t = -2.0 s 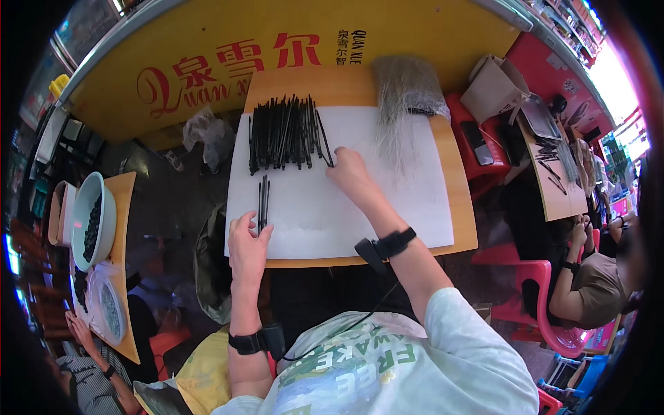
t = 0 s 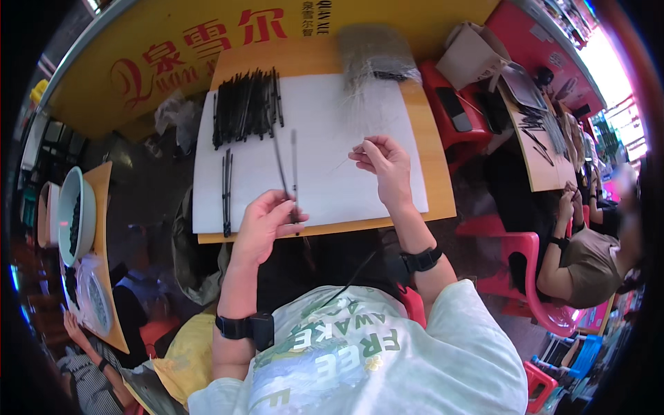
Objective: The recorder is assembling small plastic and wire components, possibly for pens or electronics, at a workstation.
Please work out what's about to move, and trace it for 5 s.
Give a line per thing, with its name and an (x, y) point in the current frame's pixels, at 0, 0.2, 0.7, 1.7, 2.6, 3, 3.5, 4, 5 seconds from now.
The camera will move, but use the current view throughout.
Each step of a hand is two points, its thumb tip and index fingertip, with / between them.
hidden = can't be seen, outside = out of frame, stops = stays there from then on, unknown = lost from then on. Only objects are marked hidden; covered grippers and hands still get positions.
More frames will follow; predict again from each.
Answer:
black hinged plastic rib: (287, 185) (299, 189) (298, 192) (313, 197) (315, 193) (317, 195) (310, 201) (205, 199) (222, 197)
thin metal wire: (345, 163) (321, 187) (331, 180) (334, 180) (333, 192) (335, 191) (331, 194) hidden hidden
left hand: (287, 200)/(292, 198) (295, 200)/(301, 198) (288, 200)/(296, 198) (307, 217)/(310, 212) (316, 214)/(316, 213) (320, 210)/(319, 217) (318, 212)/(317, 224) (219, 222)/(213, 209) (219, 212)/(216, 200)
right hand: (363, 142)/(360, 142) (347, 158)/(342, 159) (333, 172)/(330, 174) (339, 174)/(335, 173) (332, 183)/(331, 183) (333, 184)/(332, 179) (325, 192)/(322, 180) (254, 279)/(236, 265) (318, 414)/outside

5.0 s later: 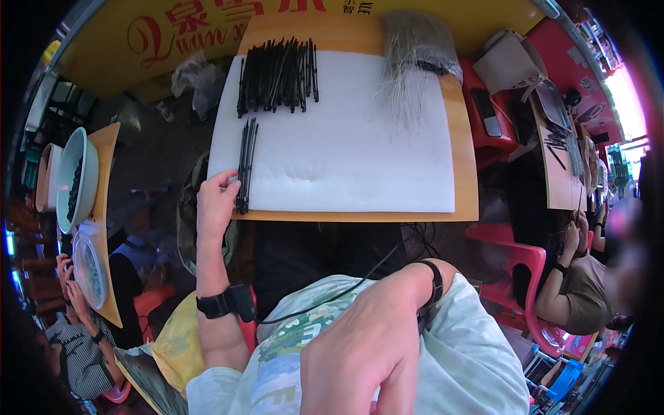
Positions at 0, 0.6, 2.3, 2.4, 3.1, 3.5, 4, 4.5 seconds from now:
black hinged plastic rib: (315, 73) (320, 69) (312, 158) (313, 158) (332, 166) (319, 162) (340, 171) (346, 167)
thin metal wire: hidden hidden hidden hidden (409, 154) (385, 166) (346, 185) (368, 164)
left hand: (236, 184)/(233, 170) (275, 172)/(271, 158) (306, 183)/(306, 176) (307, 183)/(308, 176) (318, 189)/(321, 182) (311, 188)/(314, 182) (324, 194)/(329, 187) (327, 191)/(335, 184)
right hand: outside (321, 98)/(329, 93) (415, 95)/(413, 91) (415, 100)/(413, 96) (399, 175)/(398, 173) (366, 178)/(360, 178) (360, 168)/(359, 163) (356, 181)/(353, 181)

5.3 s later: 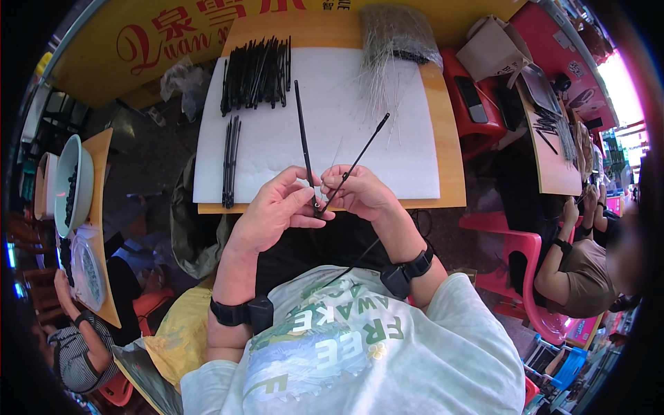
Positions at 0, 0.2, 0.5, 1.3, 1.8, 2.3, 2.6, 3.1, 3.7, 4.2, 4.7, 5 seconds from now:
black hinged plastic rib: (326, 164) (323, 165) (332, 174) (294, 154) (317, 163) (320, 163) (322, 165) (314, 162) (327, 164) (335, 171) (284, 149) (209, 159)
thin metal wire: (333, 163) (333, 168) (333, 165) (335, 164) (337, 164) (334, 159) (334, 160) (338, 164) (347, 164) (346, 175) hidden hidden
left hand: (308, 185)/(317, 181) (307, 185)/(316, 182) (311, 189)/(320, 185) (304, 182)/(313, 181) (305, 186)/(313, 186) (306, 185)/(315, 184) (308, 186)/(317, 184) (308, 185)/(311, 182) (318, 188)/(321, 192) (329, 192)/(329, 201) (281, 194)/(278, 175) (214, 193)/(210, 184)
right hand: (329, 175)/(322, 177) (330, 173)/(325, 174) (329, 176)/(326, 177) (332, 167)/(329, 167) (333, 166)/(329, 165) (330, 174)/(324, 171) (329, 176)/(323, 172) (335, 167)/(330, 161) (349, 159)/(342, 166) (344, 165)/(342, 165) (293, 154)/(291, 143) (278, 164)/(277, 148)

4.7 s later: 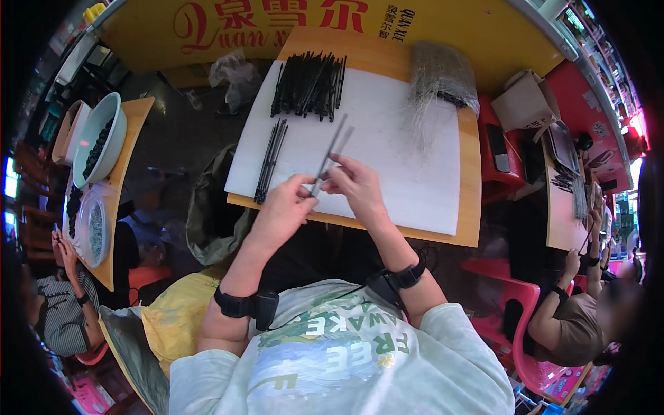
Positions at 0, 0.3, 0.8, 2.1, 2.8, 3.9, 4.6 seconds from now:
black hinged plastic rib: (328, 161) (251, 153) (265, 162) stops
black hinged plastic rib: hidden hidden (337, 84) (345, 92) (338, 166) (339, 173) (343, 175)
left hand: (313, 202)/(313, 184) (245, 187)/(243, 177) (254, 183)/(251, 173) (294, 177)/(298, 169) (328, 173)/(331, 170) (329, 182)/(333, 180) (331, 195)/(336, 192)
right hand: (332, 167)/(330, 157) (316, 174)/(317, 159) (342, 132)/(339, 126) (346, 119)/(350, 123) (344, 196)/(338, 205) (454, 135)/(456, 127) (458, 159)/(455, 153)

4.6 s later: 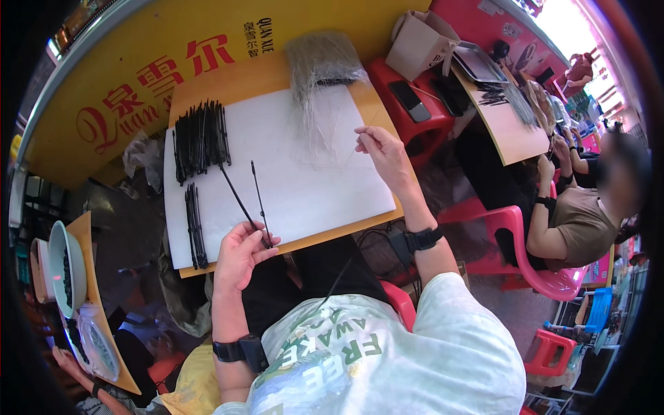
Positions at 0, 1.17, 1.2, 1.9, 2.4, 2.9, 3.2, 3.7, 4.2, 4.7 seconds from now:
black hinged plastic rib: (255, 211) (273, 210) (272, 210) (284, 220) (283, 223) (283, 222) (278, 221) (281, 217) (278, 214) (258, 215)
thin metal wire: (347, 132) (293, 214) (291, 215) (296, 202) (294, 215) (302, 191) (287, 189) (306, 207) (300, 205) hidden
left hand: (258, 231)/(262, 226) (258, 223)/(269, 219) (258, 223)/(269, 219) (263, 229)/(277, 225) (263, 230)/(279, 228) (277, 236)/(280, 232) (272, 234)/(274, 230) (282, 241)/(285, 235) (282, 230)/(285, 233) (265, 230)/(270, 235)
right hand: (363, 136)/(359, 131) (303, 182)/(300, 185) (301, 184)/(298, 188) (299, 187)/(298, 194) (295, 194)/(295, 199) (304, 189)/(303, 187) (306, 227)/(292, 209) (301, 212)/(296, 213) (295, 207)/(293, 204) (266, 207)/(263, 195)

